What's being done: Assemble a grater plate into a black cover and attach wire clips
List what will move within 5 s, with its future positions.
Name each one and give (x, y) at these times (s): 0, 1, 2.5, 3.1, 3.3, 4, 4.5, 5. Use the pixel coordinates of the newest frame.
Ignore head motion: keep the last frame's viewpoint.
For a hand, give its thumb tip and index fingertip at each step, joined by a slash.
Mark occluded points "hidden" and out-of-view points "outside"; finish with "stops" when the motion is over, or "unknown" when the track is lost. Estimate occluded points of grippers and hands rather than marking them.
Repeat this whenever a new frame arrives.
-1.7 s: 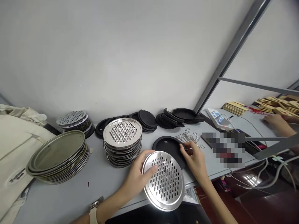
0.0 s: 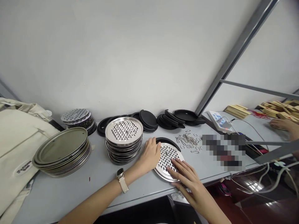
round black cover: (165, 152) (165, 154) (169, 139) (169, 142) (171, 141) (171, 144) (176, 156) (169, 162)
perforated silver grater plate: (169, 161) (166, 157) (167, 126) (169, 130) (170, 131) (173, 135) hidden hidden
left hand: (159, 143)/(158, 140) (156, 144)/(159, 141) (160, 144)/(160, 143) (159, 141)/(158, 148) (160, 141)/(159, 148) (161, 144)/(157, 139) (164, 147)/(165, 144) (157, 147)/(158, 143)
right hand: (175, 183)/(167, 168) (171, 172)/(172, 152) (180, 133)/(176, 129) (189, 133)/(176, 134) (191, 134)/(177, 134) (180, 152)/(180, 141) (186, 143)/(183, 141) (179, 150)/(177, 155)

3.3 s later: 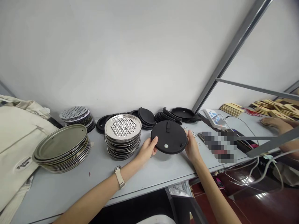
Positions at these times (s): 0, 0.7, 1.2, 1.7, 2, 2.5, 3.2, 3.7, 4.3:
round black cover: (169, 137) (169, 139) (174, 150) (167, 156) (164, 156) (162, 156) (159, 153) stops
S-shaped wire clip: hidden hidden hidden hidden hidden hidden (190, 147) (179, 144) (163, 149)
left hand: (158, 136)/(157, 144) (159, 139)/(156, 135) (162, 142)/(163, 139) (156, 142)/(156, 139) (176, 172)/(170, 147) (169, 175)/(167, 149) (157, 164)/(167, 157) (157, 158)/(163, 150) (161, 153)/(158, 148)
right hand: (188, 130)/(175, 130) (177, 146)/(177, 136) (183, 138)/(180, 136) (177, 145)/(175, 150) (174, 148)/(174, 152) (178, 148)/(182, 158) (189, 148)/(189, 149) (178, 144)/(178, 145) (165, 145)/(165, 153)

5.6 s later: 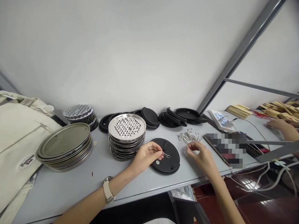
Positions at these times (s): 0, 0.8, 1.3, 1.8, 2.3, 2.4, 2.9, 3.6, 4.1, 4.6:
S-shaped wire clip: (166, 155) (162, 159) (160, 155) (159, 155) (162, 154) (164, 155) (166, 156) (163, 152) stops
small wire clip: (188, 147) (167, 159) (166, 160) (167, 160) (166, 160) (167, 160) (168, 160) (166, 158) (166, 160) (164, 160)
left hand: (165, 152)/(162, 151) (165, 153)/(165, 154) (164, 152)/(162, 153) (164, 153)/(159, 150) (164, 152)/(164, 151) (164, 154)/(165, 152) (167, 159)/(166, 157) (165, 153)/(162, 153) (167, 157)/(168, 156) (167, 155)/(166, 155)
right hand: (186, 147)/(188, 148) (169, 160)/(169, 160) (167, 162)/(165, 160) (168, 162)/(170, 164) (168, 162)/(168, 162) (168, 161)/(168, 162) (168, 162)/(169, 163) (169, 162)/(168, 164) (168, 162)/(166, 164) (166, 162)/(164, 163)

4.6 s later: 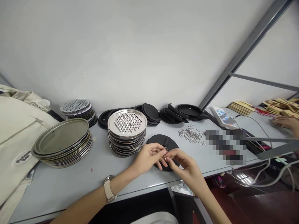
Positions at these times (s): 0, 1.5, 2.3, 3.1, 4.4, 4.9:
right hand: (168, 159)/(166, 160) (170, 163)/(164, 163) (171, 159)/(174, 154) (172, 157)/(169, 159) (172, 163)/(173, 162) (172, 162)/(172, 161)

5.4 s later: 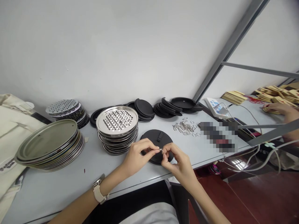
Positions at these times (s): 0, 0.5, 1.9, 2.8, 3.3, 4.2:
left hand: (158, 151)/(159, 152) (156, 153)/(160, 154) (158, 158)/(158, 161) (158, 158)/(158, 161) (159, 158)/(162, 156) (158, 160)/(161, 160)

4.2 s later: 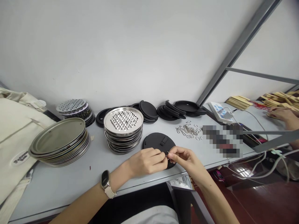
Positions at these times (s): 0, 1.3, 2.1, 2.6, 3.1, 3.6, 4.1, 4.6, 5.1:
S-shaped wire clip: (166, 156) (166, 155) (167, 154) (165, 151) (171, 152) (167, 151) stops
left hand: (162, 160)/(165, 161) (162, 159)/(164, 159) (161, 158)/(166, 158) (161, 155)/(164, 156) (165, 158)/(171, 155) (168, 154)/(169, 151) (166, 151)/(167, 151) (167, 155)/(166, 156) (166, 150)/(165, 152)
right hand: (167, 155)/(169, 160) (168, 154)/(169, 158) (172, 149)/(175, 159) (165, 153)/(166, 159) (170, 149)/(170, 155) (165, 152)/(169, 155) (163, 155)/(168, 160) (169, 155)/(167, 149) (171, 157)/(165, 149)

